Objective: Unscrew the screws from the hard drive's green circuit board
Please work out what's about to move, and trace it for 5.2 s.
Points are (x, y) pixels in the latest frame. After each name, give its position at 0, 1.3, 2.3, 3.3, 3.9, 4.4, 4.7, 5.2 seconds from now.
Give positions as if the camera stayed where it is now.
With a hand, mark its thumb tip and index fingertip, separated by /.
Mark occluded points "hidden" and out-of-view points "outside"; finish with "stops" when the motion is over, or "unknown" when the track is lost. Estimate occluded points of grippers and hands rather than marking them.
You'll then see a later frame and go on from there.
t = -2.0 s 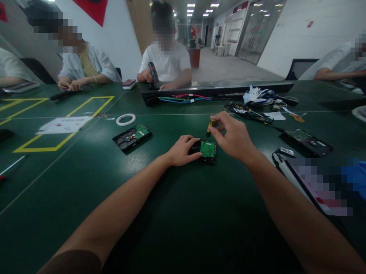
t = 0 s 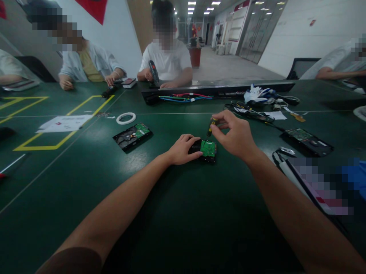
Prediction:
yellow and black screwdriver: (212, 127) (214, 126) (218, 127) (215, 139) (213, 140) (216, 139) (214, 140) (223, 123)
left hand: (202, 154)/(202, 138) (202, 154)/(202, 138) (199, 148)/(201, 138) (204, 157)/(202, 138) (203, 157)/(203, 142) (203, 157)/(203, 142) (203, 157)/(203, 142) (199, 144)/(196, 139)
right hand: (213, 126)/(212, 120) (211, 129)/(215, 117) (216, 128)/(217, 126) (212, 144)/(213, 142) (210, 146)/(211, 145) (212, 143)/(213, 142) (210, 144)/(211, 145) (218, 124)/(220, 125)

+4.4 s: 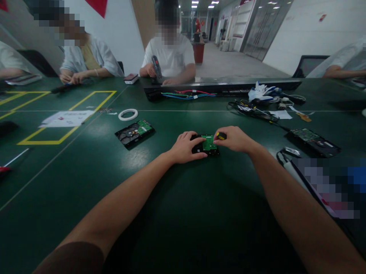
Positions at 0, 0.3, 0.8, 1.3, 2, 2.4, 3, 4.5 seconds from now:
black hard drive with green circuit board: (205, 146) (206, 146) (205, 150) (205, 156) stops
yellow and black screwdriver: (220, 137) (217, 139) (228, 121) (225, 125) (223, 126) (222, 126) (222, 128) (220, 132)
left hand: (206, 156)/(206, 140) (205, 156)/(205, 140) (202, 142)/(199, 137) (210, 156)/(213, 144) (211, 166)/(216, 146) (211, 166)/(216, 145) (211, 166)/(216, 146) (210, 165)/(214, 143)
right hand: (215, 141)/(216, 141) (212, 142)/(213, 143) (222, 122)/(224, 123) (218, 125)/(223, 124) (216, 128)/(221, 127) (216, 128)/(220, 126) (219, 131)/(219, 124) (227, 135)/(217, 129)

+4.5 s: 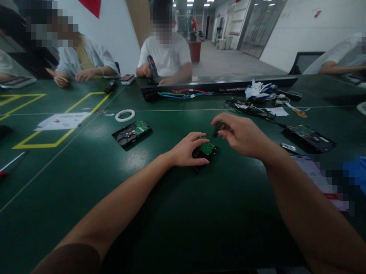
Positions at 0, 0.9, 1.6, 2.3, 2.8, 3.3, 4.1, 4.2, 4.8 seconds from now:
left hand: (207, 163)/(211, 141) (201, 148)/(205, 139) (202, 147)/(205, 140) (210, 157)/(214, 143) stops
right hand: (223, 132)/(213, 127) (223, 129)/(213, 125) (226, 129)/(214, 129) (226, 127)/(215, 128) (226, 128)/(215, 127) (223, 127)/(215, 126) (214, 129)/(216, 126) stops

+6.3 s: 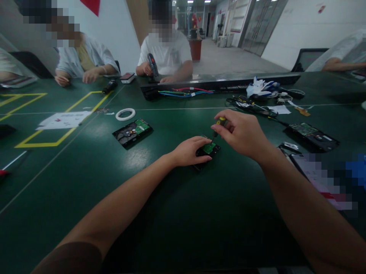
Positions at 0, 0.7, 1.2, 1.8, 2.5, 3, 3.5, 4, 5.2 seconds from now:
black hard drive with green circuit board: (204, 153) (203, 153) (202, 153) (203, 155) (205, 157) (207, 157) stops
left hand: (210, 159)/(214, 142) (204, 148)/(204, 134) (205, 148)/(202, 134) (200, 144)/(198, 132) (201, 147)/(203, 135) (203, 149)/(202, 136) (206, 151)/(201, 138) (205, 147)/(204, 138) (193, 139)/(199, 140)
right hand: (215, 127)/(214, 122) (216, 126)/(215, 121) (216, 127)/(216, 119) (220, 126)/(212, 118) (221, 126)/(214, 120) (214, 124)/(224, 121) (219, 124)/(216, 118) (219, 127)/(213, 118) (215, 123)/(212, 118)

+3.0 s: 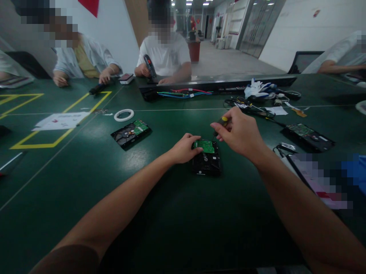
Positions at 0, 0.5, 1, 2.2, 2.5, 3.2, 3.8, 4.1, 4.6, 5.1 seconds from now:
left hand: (202, 149)/(201, 137) (205, 151)/(200, 138) (204, 148)/(204, 139) (192, 140)/(198, 141) (192, 141)/(197, 142) (193, 139)/(196, 142) stops
right hand: (214, 125)/(223, 122) (218, 125)/(216, 119) (218, 127)/(212, 119) stops

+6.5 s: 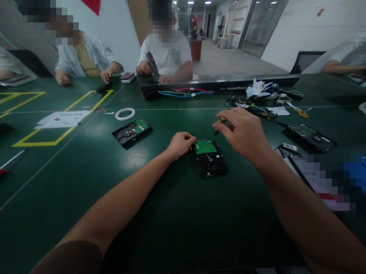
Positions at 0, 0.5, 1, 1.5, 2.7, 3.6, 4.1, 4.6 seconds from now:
right hand: (216, 123)/(214, 119) (220, 124)/(210, 117) (216, 125)/(219, 121) (222, 125)/(213, 119) (224, 123)/(218, 119) (223, 122)/(213, 116) (218, 122)/(218, 120) (223, 124)/(215, 118)

